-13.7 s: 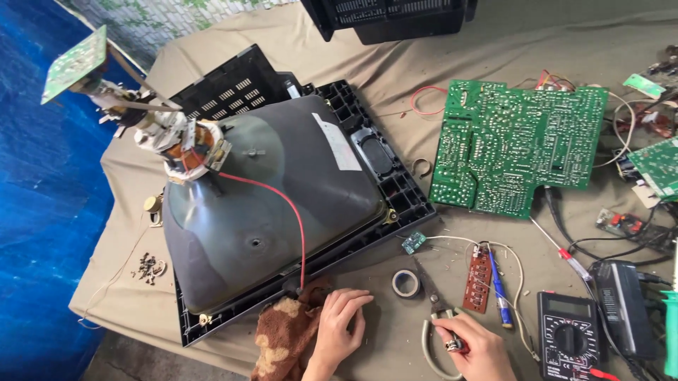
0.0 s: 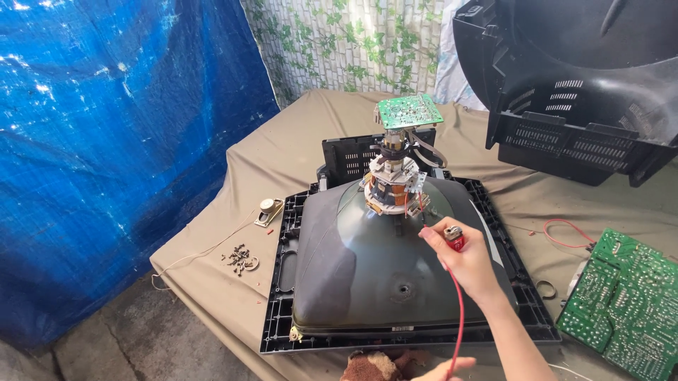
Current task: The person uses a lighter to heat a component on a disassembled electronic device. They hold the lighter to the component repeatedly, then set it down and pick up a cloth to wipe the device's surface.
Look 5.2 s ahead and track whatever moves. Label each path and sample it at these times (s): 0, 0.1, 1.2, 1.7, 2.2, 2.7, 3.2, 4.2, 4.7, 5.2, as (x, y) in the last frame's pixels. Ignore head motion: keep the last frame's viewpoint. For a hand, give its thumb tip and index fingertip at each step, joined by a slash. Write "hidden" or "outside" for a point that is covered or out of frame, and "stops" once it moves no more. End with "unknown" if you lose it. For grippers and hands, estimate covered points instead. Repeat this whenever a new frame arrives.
red lighter: (456, 239) (453, 252) outside outside stops
brown patterned cloth: (373, 367) (373, 367) (373, 367) (373, 367) (373, 367) outside outside outside stops
red wire with black suction cap: (461, 302) (452, 301) (462, 281) stops
right hand: (425, 234)/(425, 243) (428, 243)/(426, 255) outside outside outside outside outside outside outside outside

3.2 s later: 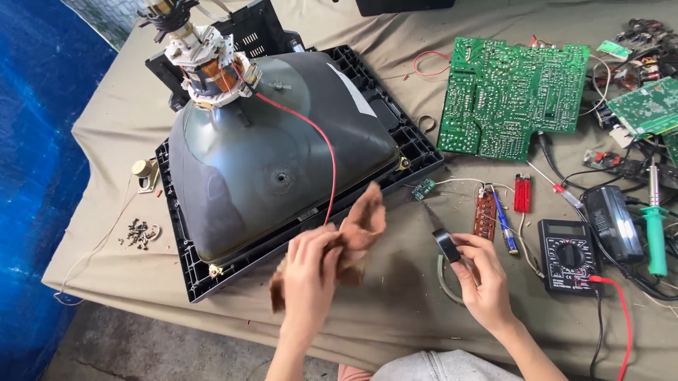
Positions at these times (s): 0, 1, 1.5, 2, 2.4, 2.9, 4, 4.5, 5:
brown patterned cloth: (347, 246) (324, 261) stops
roll of black electrical tape: (447, 246) (527, 59) (516, 145) (414, 243) (416, 250) (416, 250) (424, 256) (430, 261) (523, 191)
left hand: (332, 251)/(340, 240) outside (444, 304)/(466, 291) (399, 174)/(410, 163) (421, 158)/(427, 157) (428, 163)/(436, 161) (431, 273)/(416, 231) (428, 285)/(414, 238) (402, 266)/(411, 259)
right hand: (456, 263)/(454, 253) (526, 67)/(530, 66) (517, 156)/(523, 147) (415, 248)/(410, 233) (359, 319)/(357, 305) (380, 351)/(384, 350) (442, 277)/(444, 255) (441, 279)/(432, 273) (510, 227)/(518, 203)

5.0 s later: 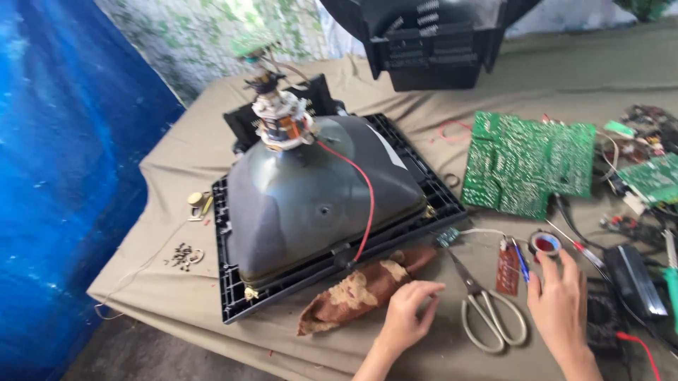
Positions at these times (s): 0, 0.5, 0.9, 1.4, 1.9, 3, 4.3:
red wire with black suction cap: (368, 184) (368, 184) (368, 184) (368, 184) (368, 184) (344, 202) (303, 211)
left hand: (434, 297)/(442, 290) (429, 304)/(439, 298) (429, 308)/(441, 302) (425, 305)/(445, 298) (419, 303)/(436, 296) (344, 290)/(358, 275) (343, 285)/(351, 264)
right hand: (533, 275)/(539, 253) (470, 302)/(457, 290) (466, 305)/(461, 298) (493, 294)/(485, 281) (493, 280)/(489, 276) (616, 271)/(607, 258) (545, 259)/(543, 244)

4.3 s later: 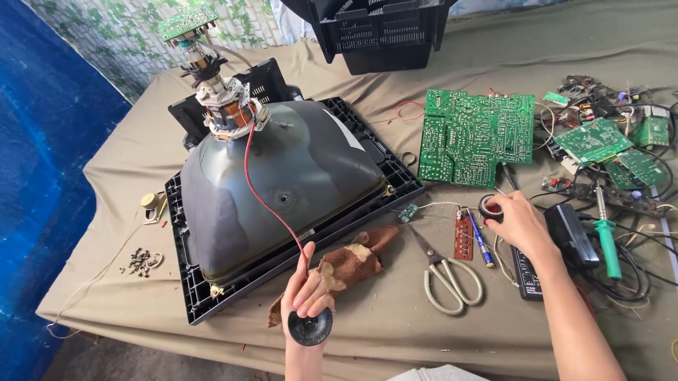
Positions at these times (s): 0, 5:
roll of black electrical tape: (492, 207) (450, 212)
red wire with black suction cap: (257, 197) (295, 204)
left hand: (303, 265)/(309, 245) (332, 263)/(340, 248)
right hand: (492, 221)/(490, 208) (260, 182)/(250, 185)

